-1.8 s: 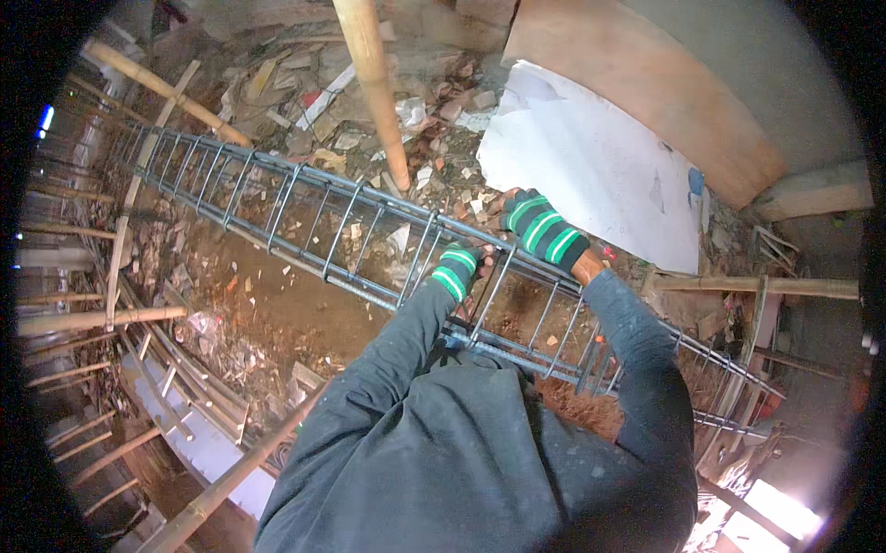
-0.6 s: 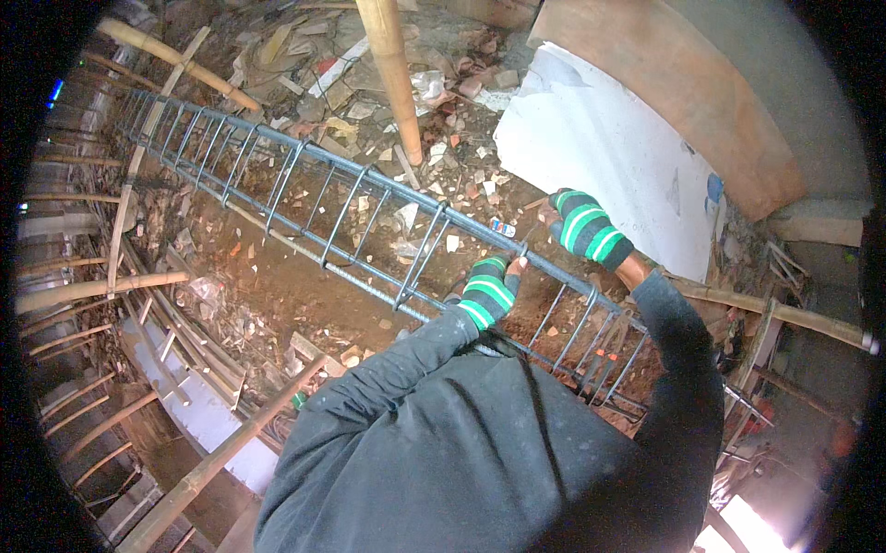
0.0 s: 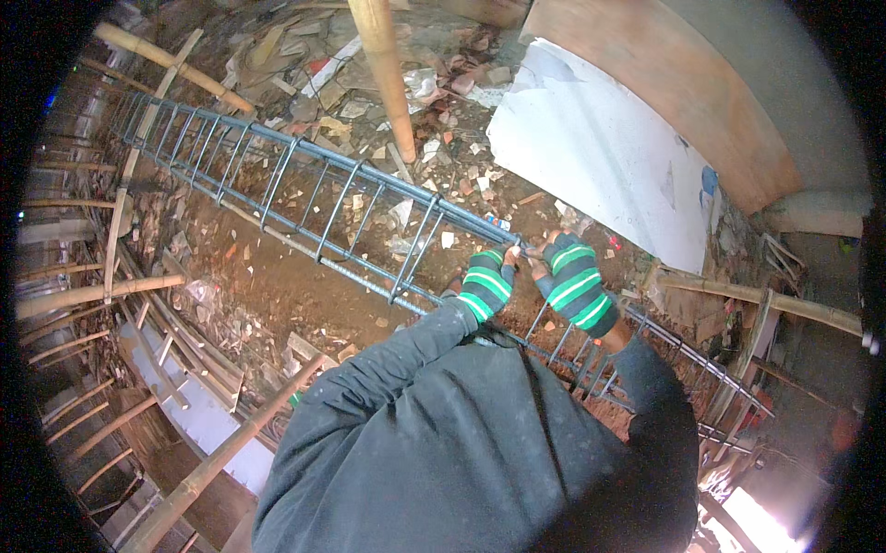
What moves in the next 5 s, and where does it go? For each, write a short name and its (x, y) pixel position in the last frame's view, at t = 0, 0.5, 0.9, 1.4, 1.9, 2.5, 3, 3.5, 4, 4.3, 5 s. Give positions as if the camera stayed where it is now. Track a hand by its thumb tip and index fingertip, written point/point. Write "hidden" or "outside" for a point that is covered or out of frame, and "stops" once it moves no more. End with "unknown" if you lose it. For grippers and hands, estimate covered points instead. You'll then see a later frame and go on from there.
thin piece of tie wire: (527, 250) (526, 249) (532, 243) (527, 241) (528, 239) (527, 237) (521, 241) (548, 194) (531, 218) (519, 232) hidden
left hand: (516, 249)/(514, 262) (523, 235)/(510, 257) (523, 236)/(511, 251) (521, 237)/(511, 251) (521, 230)/(520, 254) (522, 230)/(525, 246) (486, 265)/(495, 261) (546, 207)/(529, 203) (555, 200)/(549, 194) (488, 185)/(483, 178) (446, 237)/(424, 216)
right hand: (537, 262)/(538, 254) (528, 265)/(532, 260) (534, 251)/(547, 224) (532, 244)/(538, 217) (533, 232)/(540, 207) (530, 233)/(530, 226) (530, 241)/(529, 233) (530, 249)/(533, 235) (527, 242)/(525, 234) (527, 240)/(525, 222) (586, 280)/(619, 239)

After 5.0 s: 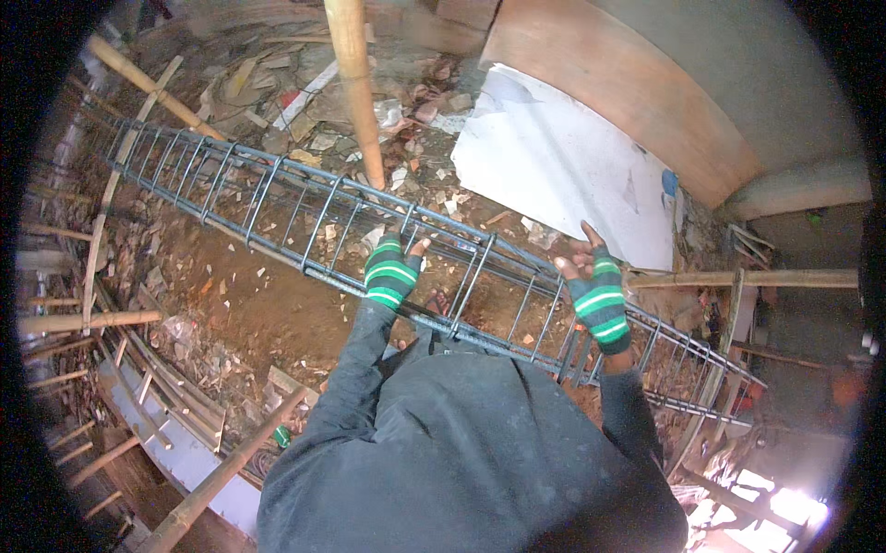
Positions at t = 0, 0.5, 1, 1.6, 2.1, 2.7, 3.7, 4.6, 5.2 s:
metal tying pincers with black and orange handles: (579, 339) (584, 326) (618, 277) (548, 223) (532, 219) (527, 210) (538, 221) (541, 211) (553, 205)
thin piece of tie wire: hidden hidden hidden hidden hidden (511, 227) (524, 217) (517, 209) hidden
left hand: (423, 245)/(401, 228) (425, 243)/(403, 243) (422, 240)/(401, 233) (423, 244)/(405, 246) (419, 244)/(406, 245) (420, 241)/(407, 247) (421, 242)/(407, 248) (499, 245)/(471, 189) (561, 242)/(549, 232)
right hand: (560, 268)/(585, 227) (564, 354)/(597, 332) (607, 295)/(614, 286) (570, 225)/(563, 221) (563, 220)/(551, 208) (559, 210)/(540, 195) (558, 230)/(561, 221) (563, 233)/(569, 225) (554, 210)/(563, 192)

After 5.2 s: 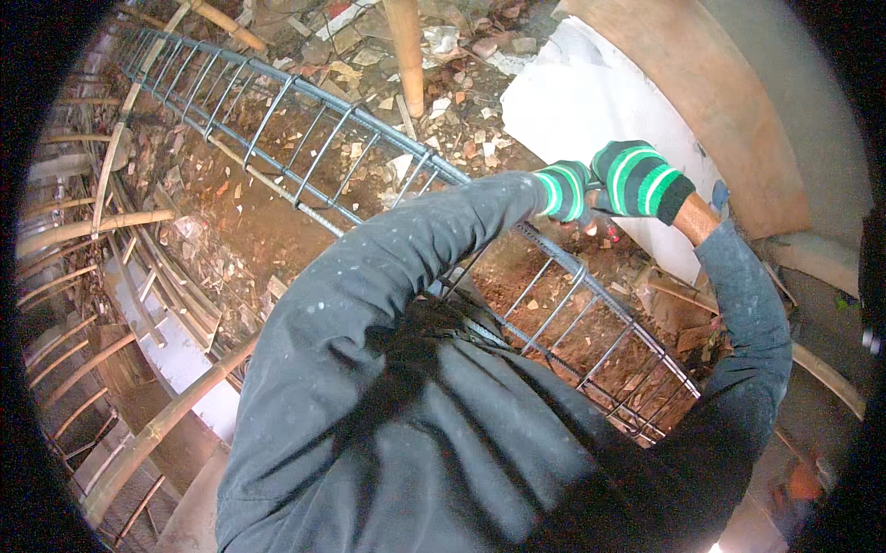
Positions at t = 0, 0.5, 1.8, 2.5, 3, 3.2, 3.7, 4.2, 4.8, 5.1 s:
metal tying pincers with black and orange handles: (592, 196) (593, 178) (589, 184) (603, 197) (596, 197) (595, 202) (610, 206) (614, 205) (603, 195) (604, 186)
left hand: (591, 235)/(580, 218) (593, 209)/(584, 209) (588, 222)/(588, 215) (594, 244)/(577, 229) (591, 234)/(579, 222) (595, 237)/(581, 228) (587, 217)/(587, 211) (597, 218)/(590, 210) (602, 241)/(595, 215) (602, 233)/(592, 212)
right hand: (592, 199)/(610, 181) (601, 175)/(583, 143) (607, 193)/(602, 176) (607, 218)/(603, 186) (605, 193)/(603, 177) (608, 199)/(605, 186) (613, 216)/(596, 204) (627, 228)/(619, 221) (613, 204)/(624, 192) (605, 199)/(617, 176)

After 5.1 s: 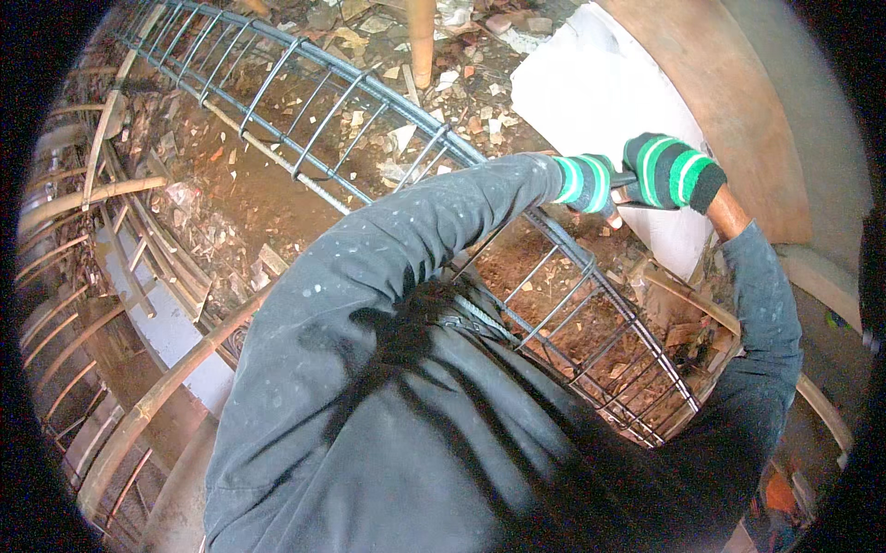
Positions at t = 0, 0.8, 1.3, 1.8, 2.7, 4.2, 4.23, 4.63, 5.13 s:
metal tying pincers with black and orange handles: (622, 181) (616, 177) (621, 184) (623, 173) (613, 184) (616, 207) (617, 207) (583, 276) (534, 318)
left hand: (615, 229)/(605, 205) (618, 216)/(602, 203) (608, 234)/(605, 196) (612, 204)/(603, 184) (603, 235)/(586, 207) (589, 225)/(597, 213) (590, 222)/(599, 209) (571, 246)/(581, 233) (456, 288)/(474, 278)
right hand: (622, 196)/(636, 173) (623, 169)/(616, 149) (636, 191)/(626, 179) (636, 184)/(616, 148) (638, 200)/(626, 185) (620, 245)/(629, 232) (618, 242)/(628, 230) (575, 269)/(572, 276) (516, 340)/(530, 300)

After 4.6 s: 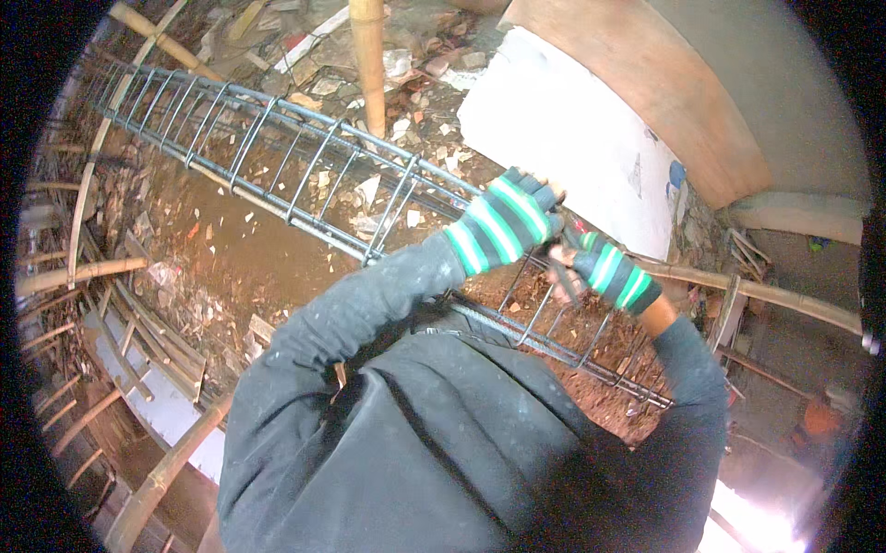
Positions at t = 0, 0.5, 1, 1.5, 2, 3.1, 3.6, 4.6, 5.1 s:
metal tying pincers with black and orange handles: (562, 256) (529, 303) (619, 365) (640, 341) (650, 349) (653, 362) stops
left hand: (544, 230)/(550, 217) (455, 283)/(470, 268) (470, 306)/(480, 288) (458, 309)/(456, 279) (503, 315)/(508, 313) (446, 327)/(447, 326) (479, 315)/(480, 312) (497, 313)/(499, 310) (501, 326)/(502, 322)
right hand: (553, 252)/(553, 262) (519, 328)/(521, 294) (605, 369)/(604, 362) (625, 344)/(647, 349) (632, 354)/(655, 354) (543, 364)/(550, 352) (516, 357)/(525, 344) (535, 324)/(534, 320) (516, 356)/(520, 347)

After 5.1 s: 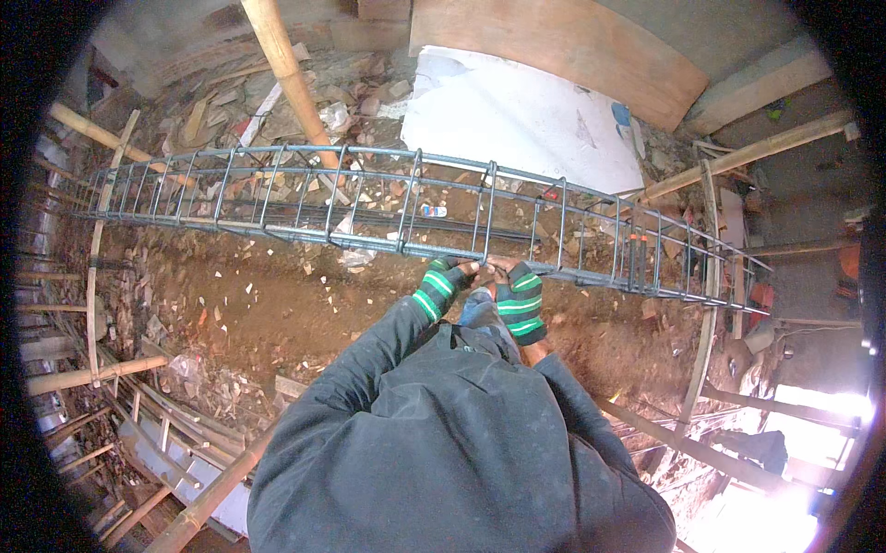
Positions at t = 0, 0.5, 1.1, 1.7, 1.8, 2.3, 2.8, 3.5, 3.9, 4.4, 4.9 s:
right hand: (491, 277)/(492, 268) (487, 260)/(488, 247) (476, 244)/(492, 228) (477, 246)/(499, 247) (474, 243)/(493, 244) (497, 270)/(492, 273) (488, 261)/(482, 266) stops

